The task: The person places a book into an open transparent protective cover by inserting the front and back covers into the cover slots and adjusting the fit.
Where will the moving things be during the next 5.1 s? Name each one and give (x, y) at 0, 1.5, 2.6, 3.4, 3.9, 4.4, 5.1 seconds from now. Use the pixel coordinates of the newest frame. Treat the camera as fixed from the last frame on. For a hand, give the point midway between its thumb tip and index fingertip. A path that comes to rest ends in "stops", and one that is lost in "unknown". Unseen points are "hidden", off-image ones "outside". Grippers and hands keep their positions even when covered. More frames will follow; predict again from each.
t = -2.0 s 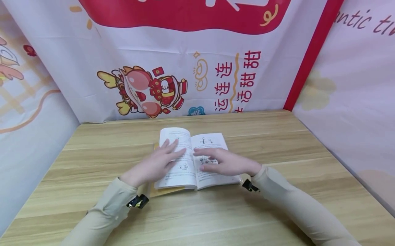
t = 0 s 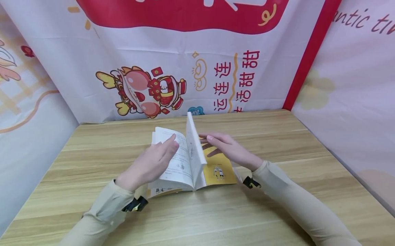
paperback book with yellow cover: (194, 159) (191, 159) (186, 159) (183, 160) (181, 160) (182, 160) (180, 163)
transparent plastic book cover: (238, 177) (238, 177) (238, 177) (238, 177) (238, 177) (238, 177) (219, 169)
left hand: (174, 139) (156, 153) (194, 160) (197, 162) (198, 164) (199, 166) (199, 168)
right hand: (199, 137) (206, 135) (202, 139) (197, 146) (196, 151) (198, 153) (201, 157)

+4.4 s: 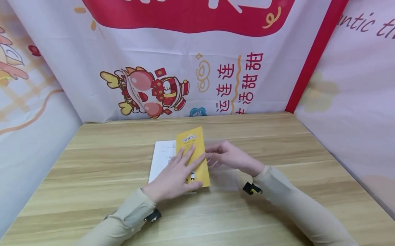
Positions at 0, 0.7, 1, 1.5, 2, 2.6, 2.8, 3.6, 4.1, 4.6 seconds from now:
right hand: (200, 154) (203, 158) (203, 161) (210, 164) (211, 167) (212, 166) (212, 166) (211, 170) (212, 171) (211, 168)

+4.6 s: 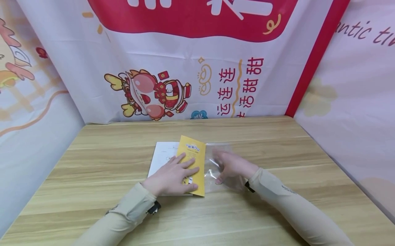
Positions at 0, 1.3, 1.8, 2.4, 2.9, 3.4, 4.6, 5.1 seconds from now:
left hand: (195, 177) (202, 174) (201, 175) (201, 178) (202, 175) (203, 175) (189, 161) (188, 161)

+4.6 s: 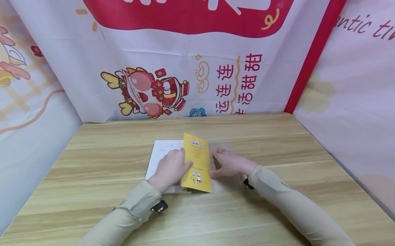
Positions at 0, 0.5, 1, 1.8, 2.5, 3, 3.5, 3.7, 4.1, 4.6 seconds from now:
left hand: (187, 159) (186, 159) (188, 161) (187, 165) (188, 169) (188, 169) (189, 167) stops

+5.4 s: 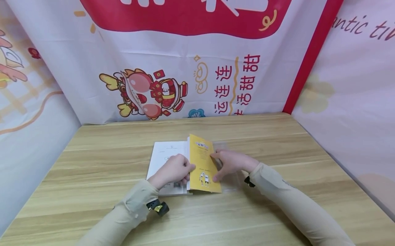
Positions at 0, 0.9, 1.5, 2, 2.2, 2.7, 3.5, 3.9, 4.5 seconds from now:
left hand: (190, 171) (191, 170) (194, 171) (194, 169) (194, 169) (192, 160) (192, 162) (196, 161) (197, 161)

